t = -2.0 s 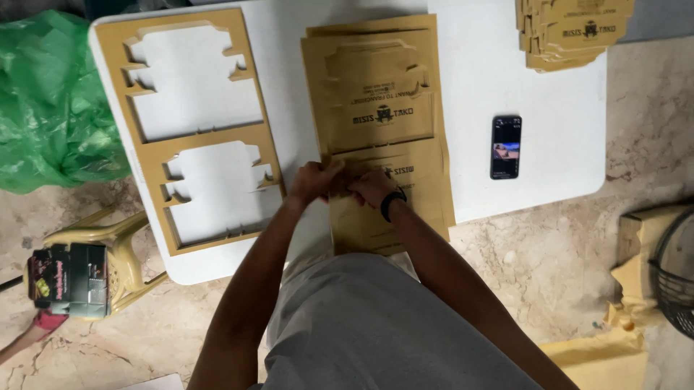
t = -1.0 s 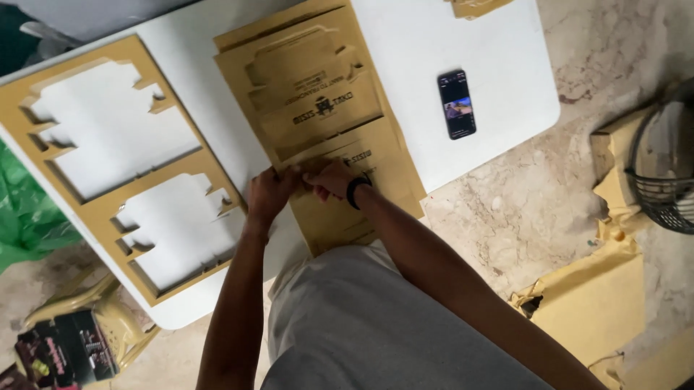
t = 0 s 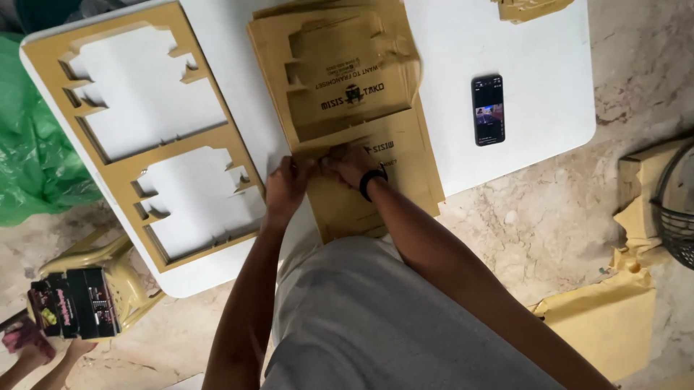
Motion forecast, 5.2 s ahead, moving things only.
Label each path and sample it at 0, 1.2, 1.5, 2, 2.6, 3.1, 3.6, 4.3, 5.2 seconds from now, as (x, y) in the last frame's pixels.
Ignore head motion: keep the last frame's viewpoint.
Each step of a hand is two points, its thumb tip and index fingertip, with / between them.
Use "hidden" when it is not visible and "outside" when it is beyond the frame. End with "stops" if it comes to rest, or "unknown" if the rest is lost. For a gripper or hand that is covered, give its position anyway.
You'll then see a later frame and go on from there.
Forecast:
left hand: (311, 160)/(297, 170) (323, 201)/(318, 196) (322, 215)/(313, 211) (337, 214)/(318, 213) (337, 233)/(335, 242) (338, 212)/(317, 216) (322, 196)/(333, 203) (325, 197)/(318, 205) (327, 183)/(293, 183)
right hand: (322, 159)/(328, 167) (334, 198)/(345, 195) (317, 190)/(338, 202) (337, 217)/(349, 220) (332, 217)/(355, 217) (330, 197)/(348, 210) (324, 193)/(342, 203) (343, 201)/(356, 209) (332, 177)/(349, 198)

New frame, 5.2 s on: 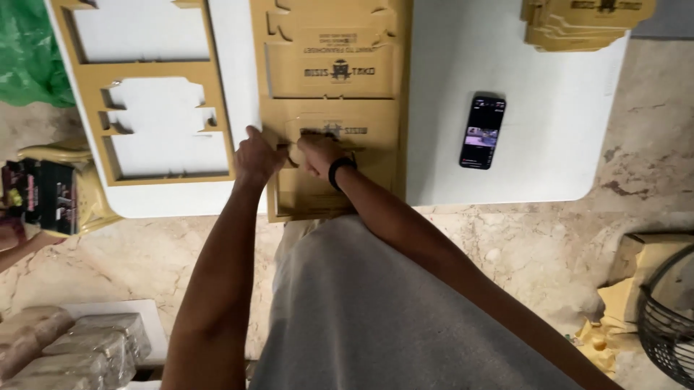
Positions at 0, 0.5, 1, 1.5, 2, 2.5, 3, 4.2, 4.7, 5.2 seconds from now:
left hand: (289, 148)/(256, 138) (284, 141)/(277, 145) (291, 155)/(284, 143) (265, 162)/(245, 160) (289, 199)/(284, 209) (290, 205)/(290, 215) (284, 208)/(277, 213) (274, 222)/(291, 220) (286, 220)/(302, 221) (275, 223)/(292, 216)
right hand: (292, 143)/(303, 169) (283, 134)/(293, 164) (297, 138)/(302, 157) (290, 134)/(294, 147) (302, 151)/(310, 178) (308, 208)/(328, 213) (308, 208)/(328, 212) (322, 202)/(333, 208) stops

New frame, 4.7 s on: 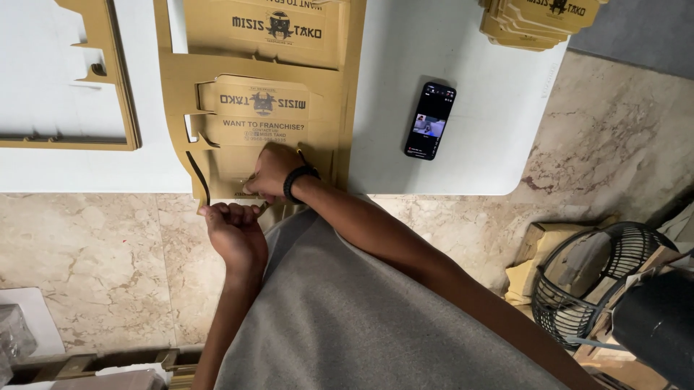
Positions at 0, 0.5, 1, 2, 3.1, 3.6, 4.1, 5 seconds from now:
left hand: (203, 210)/(223, 212) (187, 213)/(210, 205) (292, 190)/(286, 191) (285, 183)/(290, 191) (310, 155)/(343, 140) (312, 185)/(337, 119) (309, 176)/(332, 115) (323, 97)/(254, 37)
right hand: (250, 189)/(263, 196) (249, 187)/(262, 195) (268, 164)/(271, 160) (293, 160)/(263, 134) (338, 189)/(332, 200) (338, 188)/(318, 206) (343, 170)/(327, 196) (325, 103)/(342, 102)

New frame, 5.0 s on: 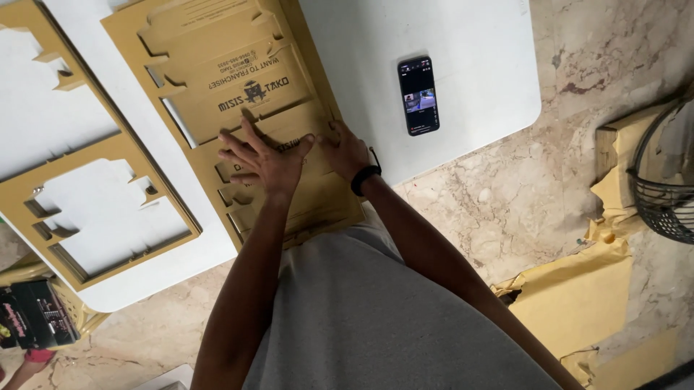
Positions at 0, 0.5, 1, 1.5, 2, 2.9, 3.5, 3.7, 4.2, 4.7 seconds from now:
left hand: (311, 133)/(238, 117) (315, 133)/(241, 115) (311, 134)/(241, 114) (312, 132)/(239, 116) (310, 127)/(241, 114) (328, 153)/(257, 119) (333, 151)/(255, 119) (326, 147)/(252, 120) (322, 152)/(251, 118) (322, 154)/(256, 120)
right hand: (315, 136)/(330, 126) (324, 136)/(331, 132) (326, 135)/(335, 133) (317, 133)/(327, 133) (302, 125)/(326, 134) (336, 155)/(337, 146) (335, 155)/(337, 149) (328, 156)/(332, 152) (324, 168)/(337, 160) (333, 168)/(343, 163)

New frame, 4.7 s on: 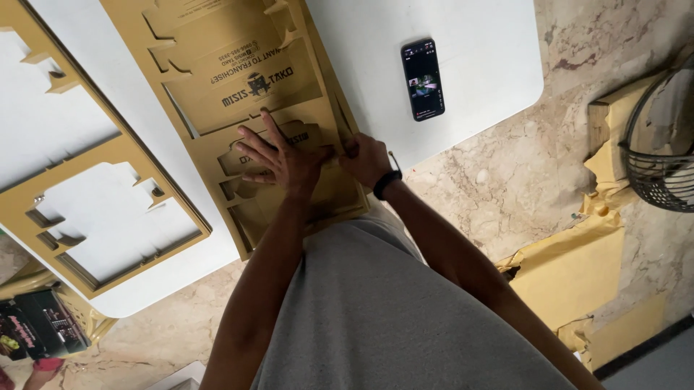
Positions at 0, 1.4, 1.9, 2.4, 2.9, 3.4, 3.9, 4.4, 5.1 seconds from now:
left hand: (330, 143)/(261, 113) (335, 144)/(259, 112) (329, 139)/(259, 111) (319, 144)/(258, 110) (316, 145)/(257, 109) (322, 142)/(258, 110) (329, 147)/(258, 112) (318, 140)/(258, 113) (327, 170)/(298, 127)
right hand: (341, 158)/(349, 152) (336, 162)/(367, 168) (331, 162)/(358, 165) (329, 164)/(358, 167) (328, 160)/(359, 167) (323, 165)/(352, 173) (323, 162)/(334, 178) (328, 166)/(334, 180) (327, 147)/(336, 157)

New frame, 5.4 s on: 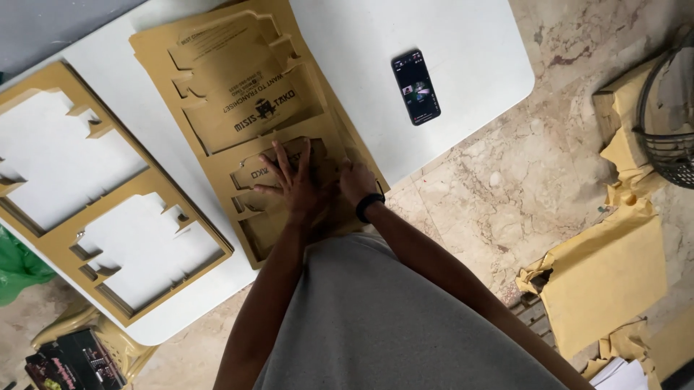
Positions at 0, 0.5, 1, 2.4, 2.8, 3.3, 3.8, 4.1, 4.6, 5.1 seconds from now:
brown die-cut cardboard sheet frame: (271, 139) (272, 138) (270, 137) (265, 141) (267, 139) (265, 140) (267, 140) (267, 144) (265, 148) (249, 215)
left hand: (340, 178)/(307, 139) (338, 179)/(306, 137) (342, 185)/(307, 138) (324, 148)/(265, 137) (313, 158)/(265, 139) (239, 174)/(205, 137) (237, 180)/(209, 148) (226, 189)/(203, 160) (205, 201)/(176, 164) (232, 296)/(159, 270)
right hand: (345, 158)/(346, 175) (343, 160)/(340, 171) (344, 158)/(343, 176) (327, 146)/(334, 156) (319, 133)/(331, 136) (323, 142)/(325, 135) (332, 137)/(330, 138) (330, 147)/(328, 142) (361, 157)/(367, 159) (359, 135)/(357, 83)

